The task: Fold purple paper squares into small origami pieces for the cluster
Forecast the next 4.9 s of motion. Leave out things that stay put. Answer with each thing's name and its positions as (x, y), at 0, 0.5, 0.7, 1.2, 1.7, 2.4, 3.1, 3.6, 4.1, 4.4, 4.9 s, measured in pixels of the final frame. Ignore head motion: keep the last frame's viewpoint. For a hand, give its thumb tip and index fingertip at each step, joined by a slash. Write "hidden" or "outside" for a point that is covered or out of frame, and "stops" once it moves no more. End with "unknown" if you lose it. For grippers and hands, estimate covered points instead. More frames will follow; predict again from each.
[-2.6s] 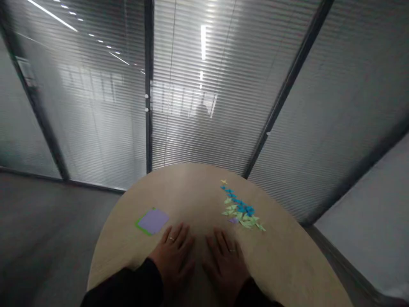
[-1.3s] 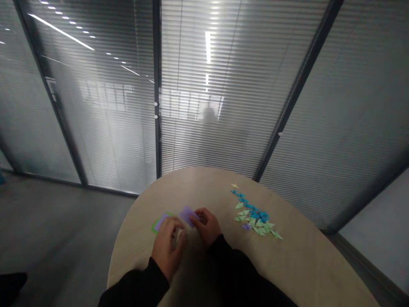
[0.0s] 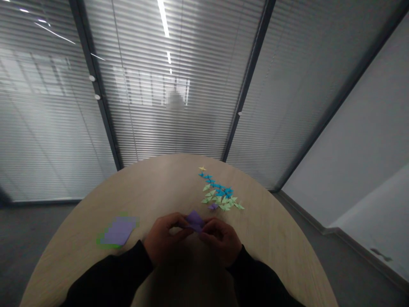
purple paper square: (194, 222) (196, 226) (197, 229) (198, 233) (197, 233) (195, 229) (195, 229) (196, 231) (194, 232) (193, 233) (195, 226)
left hand: (191, 229)/(189, 231) (195, 231)/(197, 222) (196, 232)/(200, 224) (194, 228)/(194, 216) (193, 223)/(190, 217) (199, 230)/(197, 228) (200, 230)/(196, 229) (193, 220)/(194, 222) (190, 217)/(192, 225) (189, 217)/(190, 225) (196, 222)/(195, 230)
right hand: (200, 235)/(202, 235) (199, 229)/(199, 232) (199, 228)/(203, 236) (201, 225)/(201, 231) (200, 227)/(200, 230) (199, 228)/(198, 230) (199, 228)/(198, 233) (199, 228)/(199, 234) (197, 230)/(198, 235) (196, 230)/(197, 235) (198, 226)/(200, 232)

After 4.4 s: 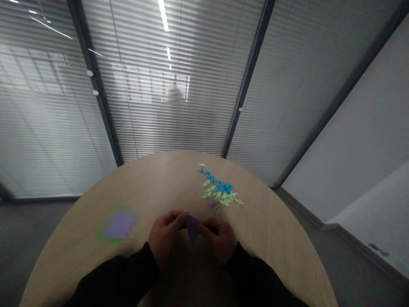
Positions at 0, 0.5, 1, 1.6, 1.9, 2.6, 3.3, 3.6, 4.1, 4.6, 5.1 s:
purple paper square: (192, 227) (194, 220) (199, 215) (200, 214) (190, 225) (187, 225) (195, 212) (192, 218) (195, 217) (196, 219) (196, 223)
left hand: (188, 212)/(189, 219) (195, 216)/(194, 225) (201, 225)/(199, 230) (200, 225)/(199, 231) (186, 209)/(185, 223) (184, 209)/(185, 217) (195, 218)/(193, 210) (191, 212)/(188, 206) (185, 223)/(192, 214) (195, 223)/(191, 221) (197, 226)/(196, 219)
right hand: (196, 225)/(196, 229) (198, 221)/(199, 227) (203, 216)/(204, 224) (204, 216)/(203, 223) (194, 224)/(194, 230) (189, 228)/(188, 235) (194, 223)/(198, 231) (199, 221)/(204, 224) (209, 225)/(200, 217) (200, 225)/(204, 228) (199, 221)/(200, 223)

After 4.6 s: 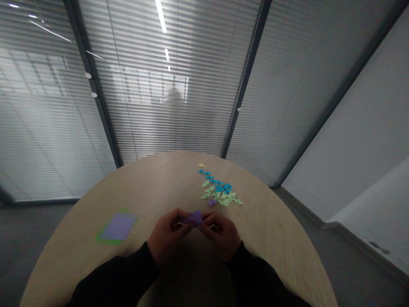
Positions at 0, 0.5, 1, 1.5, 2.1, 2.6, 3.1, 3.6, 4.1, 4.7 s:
purple paper square: (195, 219) (195, 223) (197, 227) (194, 227) (191, 226) (193, 217) (197, 215) (196, 214) (186, 227) (186, 227)
left hand: (195, 223)/(190, 222) (196, 226)/(195, 219) (196, 227)/(195, 222) (190, 214)/(189, 211) (186, 209)/(188, 212) (198, 220)/(199, 228) (200, 224)/(199, 232) (198, 221)/(198, 228) (184, 209)/(186, 219) (183, 212)/(186, 212)
right hand: (199, 225)/(203, 229) (199, 221)/(199, 223) (200, 220)/(200, 224) (199, 223)/(202, 227) (198, 222)/(201, 228) (200, 219)/(201, 226) (205, 214)/(206, 223) (203, 216)/(205, 223) (192, 229)/(195, 234) (191, 230)/(192, 240)

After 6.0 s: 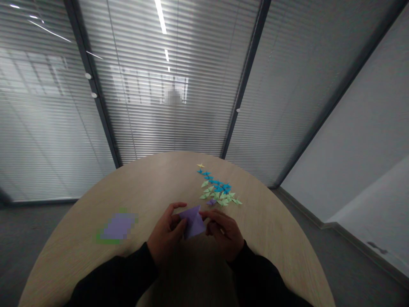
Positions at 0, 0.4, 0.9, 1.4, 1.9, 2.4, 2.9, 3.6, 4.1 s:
left hand: (191, 218)/(186, 207) (191, 218)/(189, 205) (197, 236)/(196, 217) (194, 225)/(192, 218) (193, 222)/(194, 219) (197, 228)/(196, 219) (197, 238)/(196, 242) (199, 231)/(198, 238) (198, 231)/(197, 239)
right hand: (211, 225)/(199, 215) (200, 235)/(197, 229) (202, 222)/(204, 222) (200, 221)/(203, 214) (200, 219)/(201, 217) (200, 222)/(200, 220) (197, 225)/(196, 225) (196, 229)/(197, 229) (197, 222)/(198, 226)

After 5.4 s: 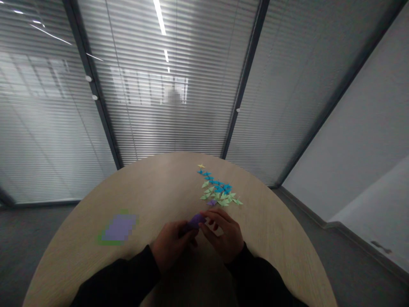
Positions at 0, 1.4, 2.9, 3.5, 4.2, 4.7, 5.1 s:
left hand: (200, 229)/(197, 238) (197, 223)/(198, 232) (194, 226)/(189, 230) (193, 222)/(187, 226) (196, 233)/(199, 230) (196, 227)/(191, 231) (196, 225)/(191, 211)
right hand: (202, 223)/(199, 215) (206, 230)/(199, 230) (204, 226)/(204, 221) (201, 229)/(199, 223) (203, 232)/(201, 229) (203, 223)/(209, 228) (202, 222)/(204, 214)

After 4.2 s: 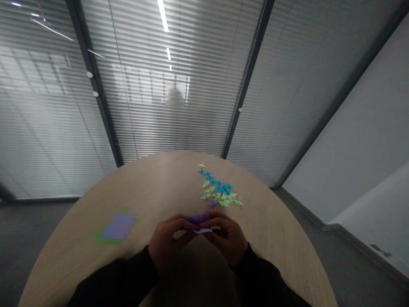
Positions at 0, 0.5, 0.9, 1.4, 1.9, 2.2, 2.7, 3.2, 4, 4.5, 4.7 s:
purple paper square: (199, 223) (198, 220) (198, 221) (195, 223) (196, 224) (195, 228) (195, 230) (192, 231) stops
left hand: (196, 233)/(199, 231) (196, 228)/(191, 232) (195, 226)/(191, 211) (195, 226)/(195, 217) (193, 222)/(191, 211) (196, 226)/(195, 215) (193, 219)/(190, 217) (191, 218)/(191, 224) stops
right hand: (203, 233)/(201, 230) (203, 224)/(209, 229) (202, 223)/(204, 215) (202, 220)/(204, 225) (201, 222)/(205, 229) (199, 226)/(200, 228) (198, 224)/(201, 230) (197, 225)/(200, 232) stops

